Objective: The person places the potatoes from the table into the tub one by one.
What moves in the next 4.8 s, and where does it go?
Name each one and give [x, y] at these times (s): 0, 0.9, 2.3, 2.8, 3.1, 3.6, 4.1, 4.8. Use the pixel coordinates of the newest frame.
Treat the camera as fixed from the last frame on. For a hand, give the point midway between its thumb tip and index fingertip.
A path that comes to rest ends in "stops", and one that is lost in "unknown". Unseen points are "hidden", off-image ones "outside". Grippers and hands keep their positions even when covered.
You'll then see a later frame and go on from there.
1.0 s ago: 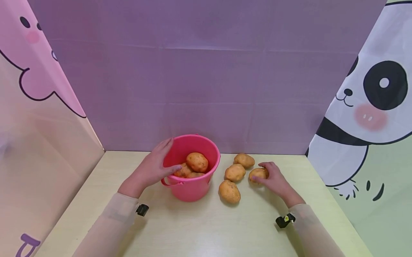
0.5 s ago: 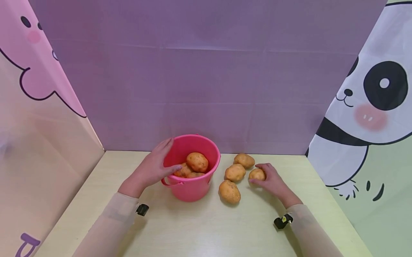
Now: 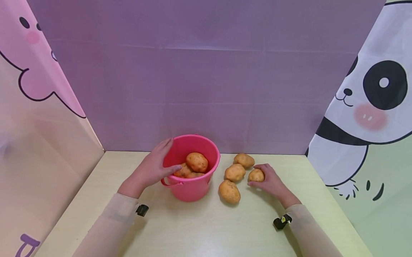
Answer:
round yellow potato: [256, 176] [259, 173] [246, 156] [238, 151] [231, 148] [220, 148] [210, 151] [197, 148]
right hand: [244, 174] [246, 170] [233, 154] [224, 150] [217, 148] [207, 148] [197, 152] [186, 149]

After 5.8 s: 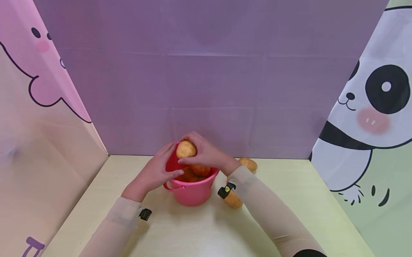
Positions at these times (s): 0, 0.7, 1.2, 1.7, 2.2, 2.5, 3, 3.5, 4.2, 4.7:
round yellow potato: [187, 151] [185, 152] [182, 179] stops
right hand: [175, 152] [173, 154] [174, 152] [196, 151] [218, 165] [220, 175] [218, 188] [219, 191] [218, 196] [220, 191]

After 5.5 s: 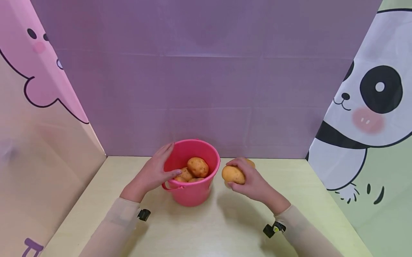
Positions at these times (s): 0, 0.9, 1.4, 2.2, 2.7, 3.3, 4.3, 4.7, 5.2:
large oval potato: [233, 175] [219, 160] [209, 156] [198, 156] [191, 156] [189, 180] stops
right hand: [220, 174] [208, 159] [198, 156] [188, 155] [182, 155] [181, 156] [211, 154] [222, 161] [223, 171]

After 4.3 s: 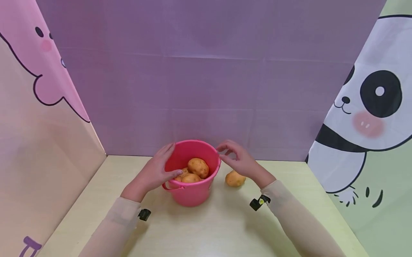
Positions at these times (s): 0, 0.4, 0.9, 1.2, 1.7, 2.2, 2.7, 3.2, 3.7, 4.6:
oval yellow potato: [235, 179] [235, 179] [235, 179] [235, 179] [233, 178] [232, 180] [231, 180] [232, 172] [236, 161] [227, 150]
right hand: [212, 154] [222, 161] [223, 171] [224, 174] [223, 177] [222, 180] [221, 179] [220, 172] [222, 161] [213, 150]

